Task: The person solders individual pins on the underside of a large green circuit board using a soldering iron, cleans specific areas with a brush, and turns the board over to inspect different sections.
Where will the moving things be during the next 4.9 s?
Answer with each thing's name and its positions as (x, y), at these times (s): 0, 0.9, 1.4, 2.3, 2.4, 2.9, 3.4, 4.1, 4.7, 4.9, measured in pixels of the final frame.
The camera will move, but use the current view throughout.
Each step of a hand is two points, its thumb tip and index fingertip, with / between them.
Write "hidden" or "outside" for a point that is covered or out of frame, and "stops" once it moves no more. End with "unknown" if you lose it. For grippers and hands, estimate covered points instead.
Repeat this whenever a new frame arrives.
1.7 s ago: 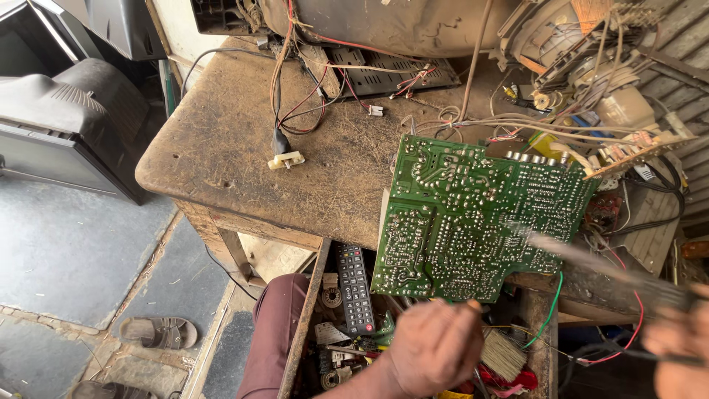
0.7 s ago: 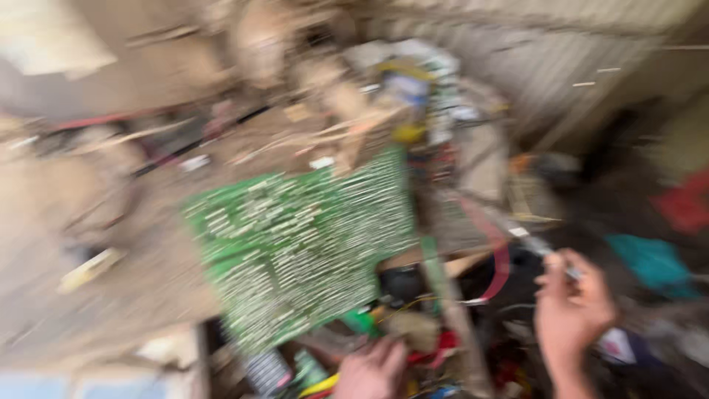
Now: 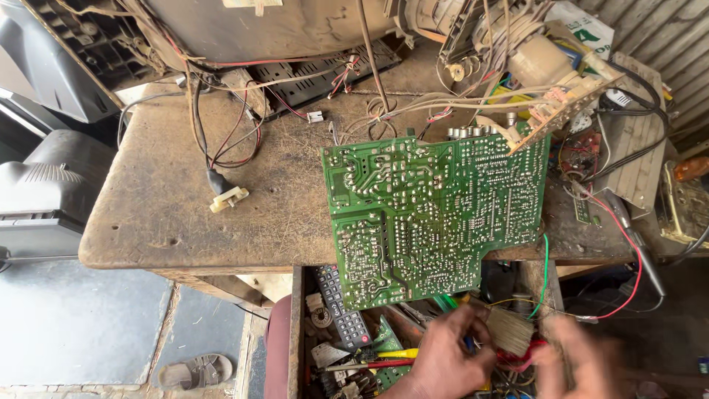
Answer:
yellow toothbrush: (397, 354) (397, 354) (397, 354) (447, 356) (510, 344) (474, 296) (478, 307) (428, 304) (484, 289) (531, 286)
left hand: (485, 345)/(486, 321) (490, 330)/(477, 321) (440, 301)/(439, 295) (409, 287)/(409, 280) (432, 294)/(428, 281) (451, 304)/(458, 305) (451, 301)/(449, 306) (443, 304)/(447, 308) stops
right hand: (548, 361)/(561, 338) (490, 362)/(517, 335) (508, 361)/(523, 349) (480, 376)/(473, 356) (524, 359)/(527, 343) (494, 320)/(492, 297) (493, 323)/(496, 299) (459, 336)/(456, 308) (497, 320)/(492, 306) (533, 312)/(544, 295)

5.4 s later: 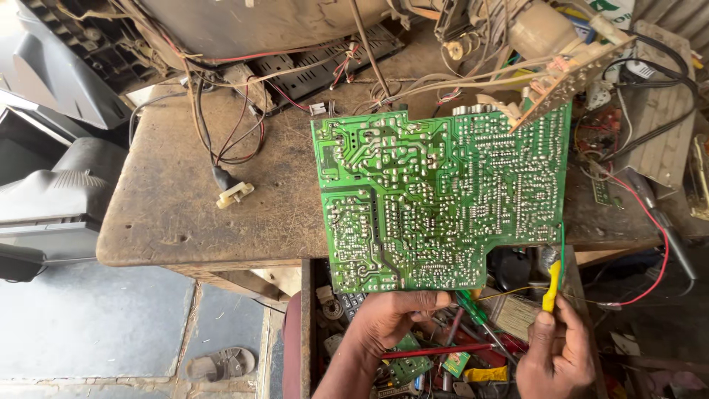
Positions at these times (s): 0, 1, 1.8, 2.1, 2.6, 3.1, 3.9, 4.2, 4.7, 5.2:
large green circuit board: (439, 197) (445, 197) (443, 197) (446, 196) (446, 197) (430, 196) (396, 210) (391, 209) stops
yellow toothbrush: (551, 294) (537, 293) (535, 292) (536, 292) (535, 291) (602, 308) (614, 291) (616, 289) (597, 291) (597, 291)
left hand: (441, 299)/(446, 292) (441, 302)/(445, 305) (443, 304)/(443, 295) (444, 304)/(444, 298) (450, 301)/(445, 304) (435, 311)/(434, 295) (404, 331)/(414, 312) (401, 333)/(411, 312) (398, 332)/(405, 316) (400, 331)/(408, 310)
right hand: (543, 314)/(556, 296) (533, 310)/(546, 296) (531, 309)/(544, 295) (530, 309)/(544, 294) (530, 311)/(542, 295) (567, 320)/(574, 304) (544, 296)/(556, 270) (543, 294)/(555, 271) (528, 292)/(541, 262) (529, 296)/(544, 264)

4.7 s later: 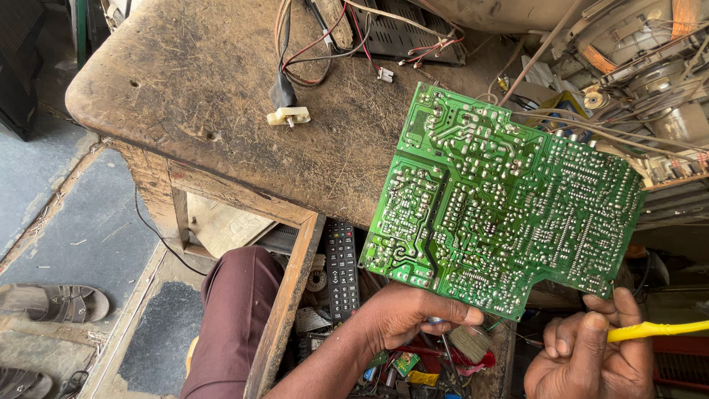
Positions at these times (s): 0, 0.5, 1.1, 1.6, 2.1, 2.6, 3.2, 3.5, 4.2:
yellow toothbrush: (658, 329) (658, 329) (660, 358) (661, 357) (660, 358) (655, 355) (641, 343) (640, 339) (639, 348)
right hand: (603, 316)/(609, 296) (602, 320)/(614, 298) (600, 339)/(646, 331) (599, 335)/(647, 321) (599, 337)/(647, 324) (595, 337)/(641, 322) (578, 327)/(618, 315) (577, 322)/(611, 313) (576, 332)/(609, 319)

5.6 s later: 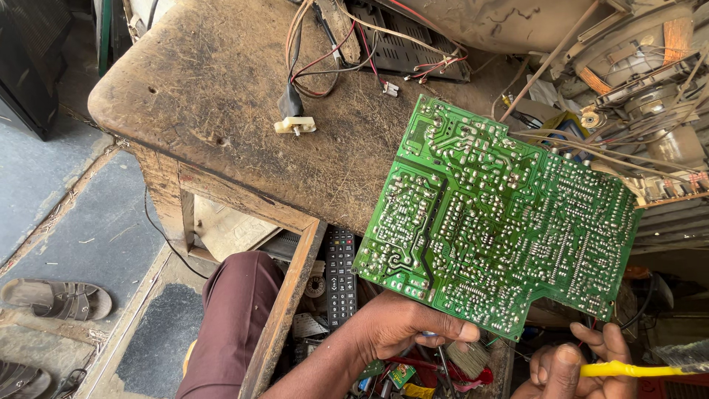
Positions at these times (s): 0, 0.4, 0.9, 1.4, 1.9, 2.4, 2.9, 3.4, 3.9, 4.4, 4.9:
large green circuit board: (494, 222) (493, 220) (495, 219) (497, 220) (494, 218) (494, 223) (494, 217) (489, 214) (491, 216) (478, 214) (475, 218)
yellow toothbrush: (631, 370) (629, 369) (576, 355) (514, 337) (478, 336) (479, 326) (487, 301) (506, 359) (442, 358) outside outside
green-handled screwdriver: (444, 364) (444, 364) (444, 364) (444, 364) (444, 364) (444, 364) (444, 364) (444, 364) (444, 364) (461, 372) (614, 398)
left hand: (470, 333)/(474, 311) (473, 335)/(474, 314) (474, 332)/(471, 311) (476, 331)/(479, 309) (477, 326)/(480, 317) (463, 333)/(456, 328) (453, 282)/(454, 330) (447, 264)/(452, 279) (461, 266)/(455, 280) (441, 265)/(444, 286) (445, 270)/(448, 288)
right hand: (574, 350)/(612, 336) (576, 352)/(599, 340) (565, 369)/(573, 337) (505, 366)/(522, 345) (478, 374)/(490, 352) (483, 365)/(493, 342) (483, 361)/(498, 339) (505, 386)/(514, 373) (481, 361)/(485, 350) outside (583, 386)/(581, 373)

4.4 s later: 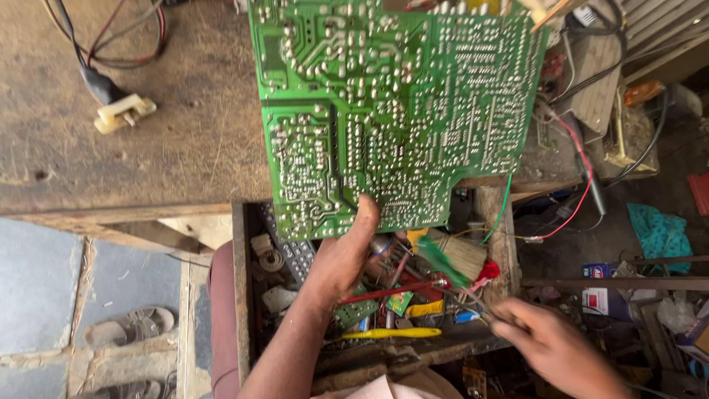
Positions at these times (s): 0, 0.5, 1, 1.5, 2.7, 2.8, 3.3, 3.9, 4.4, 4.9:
large green circuit board: (393, 120) (391, 127) (403, 127) (417, 132) (414, 136) (414, 135) (413, 134) (415, 137) (417, 135) (371, 144)
green-handled screwdriver: (460, 282) (618, 269) (565, 277) (529, 291) (517, 288) (518, 289) (516, 289) (521, 293) (555, 309) (427, 291)
left hand: (363, 202)/(392, 215) (370, 206)/(397, 216) (382, 211)/(395, 214) (413, 249)/(414, 260) (426, 258)/(442, 252) (424, 257)/(437, 245) (423, 255)/(440, 241) (419, 258)/(431, 242) (416, 253)/(424, 245) (413, 251)/(411, 240)
right hand: (497, 327)/(494, 322) (567, 271)/(561, 257) (513, 263)/(520, 248) (478, 264)/(486, 249) (468, 261)/(475, 246) (469, 262)/(476, 248) (468, 262)/(474, 249) (471, 263)/(479, 250) (519, 285)/(519, 279) (482, 304)/(471, 284)

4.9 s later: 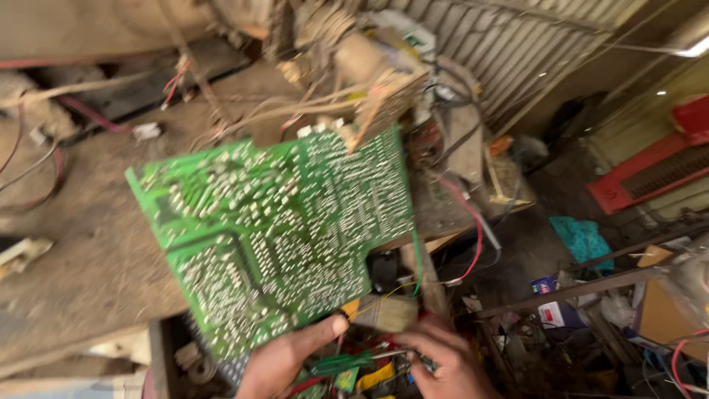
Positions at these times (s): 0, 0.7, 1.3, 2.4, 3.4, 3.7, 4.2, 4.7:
large green circuit board: (282, 233) (305, 224) (317, 222) (323, 221) stops
soldering iron: (479, 218) (500, 215) (507, 299) (451, 318) (451, 307) stops
left hand: (337, 324)/(338, 312) (338, 315)/(336, 295) (349, 311)/(345, 316) (347, 313)/(351, 306) (345, 312)/(352, 305) (346, 313)/(352, 307) (346, 311)/(351, 303) (344, 313)/(347, 298)
right hand: (413, 356)/(399, 340) (517, 242)/(519, 235) (546, 307)/(528, 321) (486, 333)/(477, 335) (490, 321)/(486, 311) (492, 326)/(485, 315) (493, 328)/(486, 321) (485, 325)/(482, 314)

